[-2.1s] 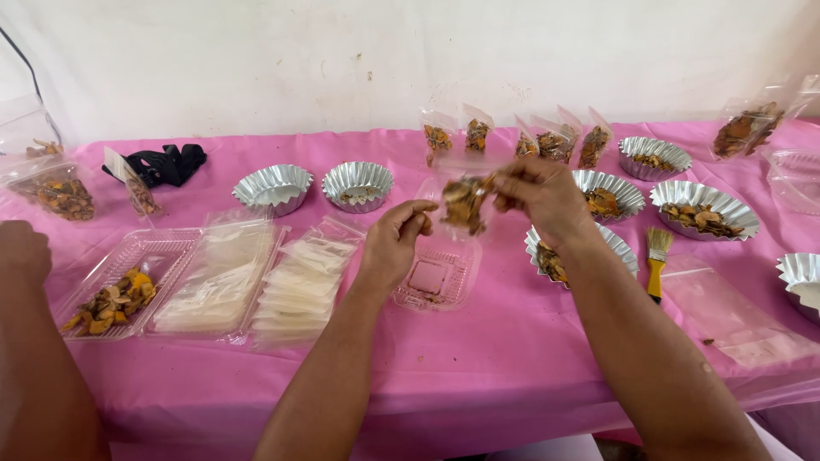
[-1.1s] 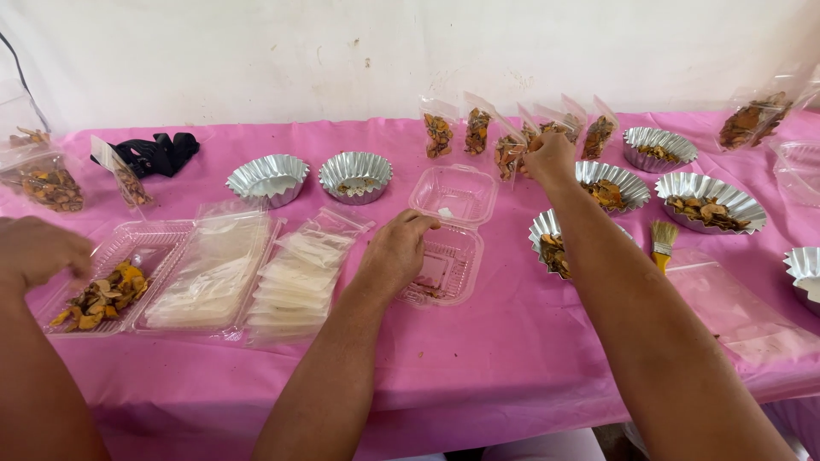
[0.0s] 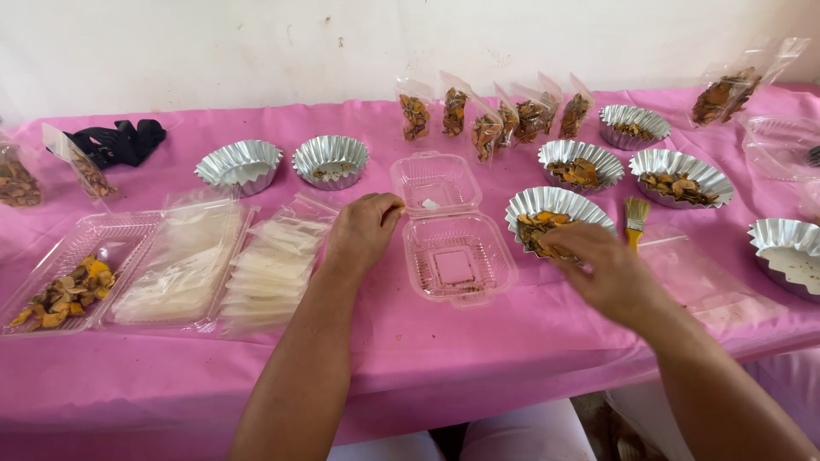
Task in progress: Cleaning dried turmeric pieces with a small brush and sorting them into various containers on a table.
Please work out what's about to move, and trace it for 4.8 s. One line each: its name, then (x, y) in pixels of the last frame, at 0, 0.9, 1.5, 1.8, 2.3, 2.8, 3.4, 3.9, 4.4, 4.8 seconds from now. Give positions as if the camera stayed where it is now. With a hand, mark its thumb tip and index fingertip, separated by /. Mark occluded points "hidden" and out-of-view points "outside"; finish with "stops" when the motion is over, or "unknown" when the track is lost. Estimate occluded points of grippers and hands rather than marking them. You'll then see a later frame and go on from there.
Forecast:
fluted metal tin of turmeric: (553, 224) (558, 228) (454, 185) (358, 223) (357, 251) stops
yellow-handled brush: (634, 227) (634, 227) (634, 227) (634, 227) (634, 227) (634, 227) (634, 227) (634, 227) (620, 246) (607, 139)
round dried turmeric piece: hidden hidden hidden hidden hidden hidden hidden (335, 217) (338, 209) (368, 183)
left hand: (401, 213)/(403, 210) (368, 202)/(386, 187) (312, 194)/(321, 144) (279, 187)/(276, 143) (348, 242)/(353, 229) (333, 243)/(360, 231) (343, 222)/(340, 218) (337, 216)/(336, 211) (340, 205)/(336, 208) (368, 178)/(369, 187)
right hand: (555, 263)/(544, 244) (582, 217)/(584, 199) (498, 171)/(496, 146) (385, 211)/(380, 184) (413, 201)/(404, 191) (568, 199)/(558, 194) (644, 196)/(640, 188) (633, 248)/(600, 242) (624, 245)/(619, 234) (604, 160)/(614, 136)

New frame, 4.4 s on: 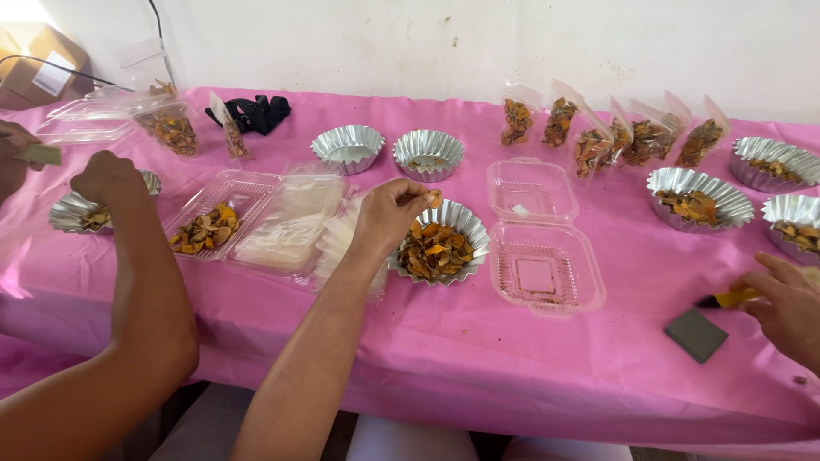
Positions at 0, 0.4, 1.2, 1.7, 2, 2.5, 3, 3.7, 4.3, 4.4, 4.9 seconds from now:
yellow-handled brush: (739, 296) (776, 171) (626, 183) (608, 190) (641, 179) (665, 189) (656, 186) (637, 189) (642, 185) (681, 177) (707, 182)
round dried turmeric piece: (434, 200) (467, 180) (539, 175) (521, 175) (519, 182) (508, 173) (514, 175) (518, 181) (509, 188) (515, 191) (547, 270)
left hand: (437, 197)/(432, 199) (469, 175)/(468, 184) (530, 178)/(534, 167) (529, 183)/(524, 171) (522, 186)/(520, 175) (510, 175)/(507, 166) (516, 176)/(515, 163) (519, 186)/(519, 165) (509, 185)/(509, 169) (519, 192)/(521, 174) (515, 224)/(523, 217)
right hand: (739, 299)/(735, 285) (738, 197)/(758, 173) (546, 179)/(554, 173) (531, 180)/(536, 178) (587, 144)/(563, 177) (569, 179)/(573, 206) (562, 178)/(568, 169) (549, 191)/(552, 183) (553, 187)/(559, 183) (584, 173)/(585, 171) (608, 163)/(610, 171)

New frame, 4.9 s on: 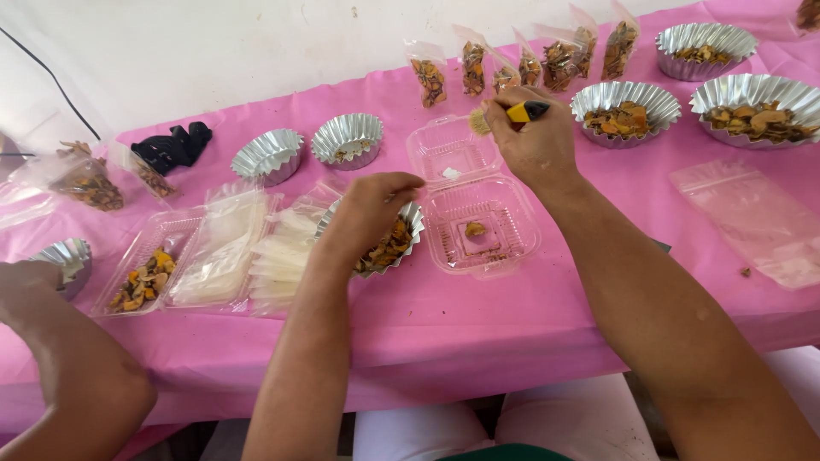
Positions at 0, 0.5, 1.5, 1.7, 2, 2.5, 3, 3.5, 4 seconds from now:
yellow-handled brush: (510, 115) (499, 121) (479, 121) (467, 129) (454, 140) (463, 125) (458, 142) (520, 101) (507, 112)
orange dried turmeric slice: hidden hidden (399, 154) (412, 152) (421, 147) (403, 153) (390, 154) (469, 247) (469, 247)
left hand: (417, 193)/(425, 182) (371, 219)/(375, 213) (397, 165)/(397, 153) (409, 160)/(411, 149) (424, 156)/(422, 136) (401, 150)/(393, 132) (395, 147)/(387, 125) (443, 182)/(457, 171) (370, 225)/(379, 214)
right hand: (491, 105)/(494, 113) (478, 113)/(480, 123) (452, 121)/(455, 111) (449, 136)/(446, 122) (430, 152)/(430, 144) (437, 138)/(430, 125) (443, 133)/(440, 146) (512, 76)/(498, 97) (491, 92)/(488, 117)

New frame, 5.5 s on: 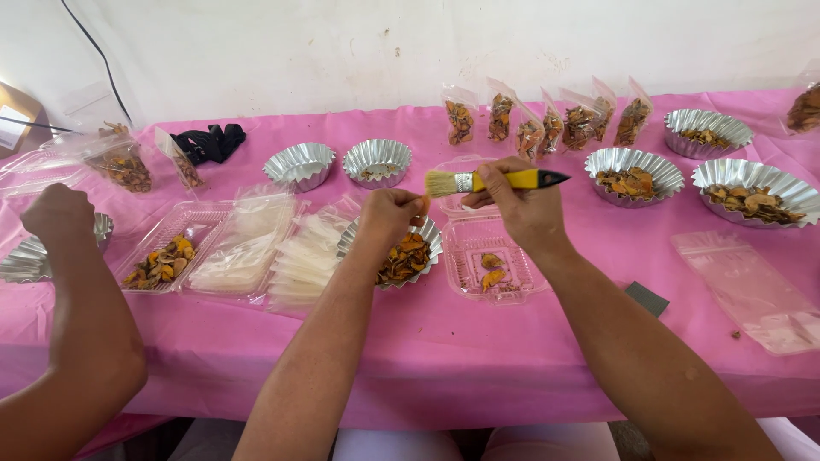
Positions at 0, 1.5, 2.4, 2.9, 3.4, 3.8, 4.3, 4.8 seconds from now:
yellow-handled brush: (496, 181) (550, 148) (506, 178) (495, 194) (508, 182) (546, 152) (551, 149) (545, 154)
small dried turmeric piece: (423, 205) (483, 255) stops
oblong dried turmeric slice: hidden hidden (404, 211) (425, 202) (434, 189) (451, 201) (486, 265) (486, 265)
left hand: (420, 205)/(422, 201) (446, 218)/(451, 213) (392, 217)/(398, 205) (422, 204)/(410, 175) (425, 192)/(412, 152) (447, 206)/(445, 172) (392, 231)/(402, 230) (383, 231)/(390, 235)
right hand: (481, 166)/(475, 179) (550, 126)/(537, 136) (492, 164)/(486, 176) (469, 183)/(467, 193) (498, 163)/(494, 178) (548, 131)/(538, 140) (547, 127)/(537, 138) (538, 133)/(526, 144)

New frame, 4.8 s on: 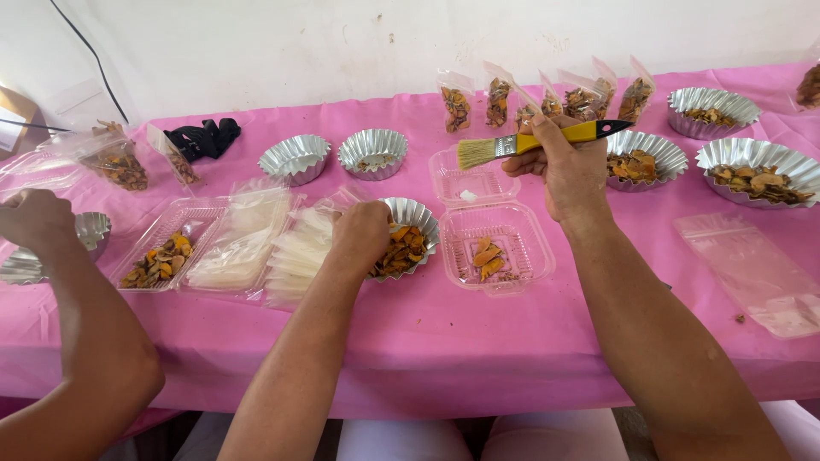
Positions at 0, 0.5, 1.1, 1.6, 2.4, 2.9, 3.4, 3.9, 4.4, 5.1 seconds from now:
yellow-handled brush: (543, 140) (537, 144) (519, 150) (522, 147) (558, 131) (551, 136) (544, 141) (537, 143) (536, 144) (518, 150)
bright orange turmeric slice: hidden hidden (434, 194) (446, 191) (462, 204) (472, 243) stops
left hand: (381, 223)/(388, 227) (388, 227)/(393, 224) (429, 201)/(431, 192) (438, 196)/(428, 163) (451, 202)/(454, 170) (402, 243)/(406, 229) (382, 220)/(393, 215) (383, 220)/(388, 200) (383, 246)/(387, 230) (386, 217)/(390, 209)
right hand: (536, 117)/(523, 130) (530, 121)/(518, 136) (505, 136)/(497, 142) (512, 127)/(507, 142) (560, 109)/(545, 124) (545, 112)/(539, 127) (537, 116)/(530, 132) (532, 121)/(523, 135) (529, 123)/(519, 136) (510, 130)/(502, 146)

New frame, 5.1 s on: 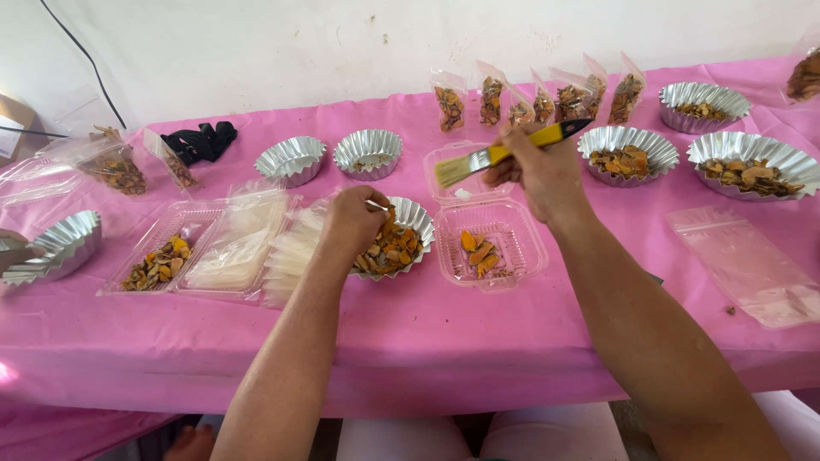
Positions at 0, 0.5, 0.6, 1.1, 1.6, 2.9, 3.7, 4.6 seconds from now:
yellow-handled brush: (511, 150) (461, 202) (471, 180) (495, 152) (466, 195) (533, 140) (528, 145) (518, 150)
long dried turmeric piece: (388, 215) (411, 193) (411, 190) (422, 191) (440, 180) (506, 249) stops
left hand: (382, 218)/(387, 210) (402, 192)/(396, 170) (404, 192)/(398, 169) (416, 188)/(409, 165) (437, 175)/(435, 163) (473, 223)/(477, 220) (392, 253)/(396, 249) (378, 217)/(384, 210)
right hand: (503, 129)/(495, 145) (447, 189)/(447, 203) (456, 170)/(452, 176) (472, 151)/(471, 144) (450, 195)/(458, 196) (532, 123)/(513, 138) (521, 127)/(507, 144) (507, 134)/(496, 150)

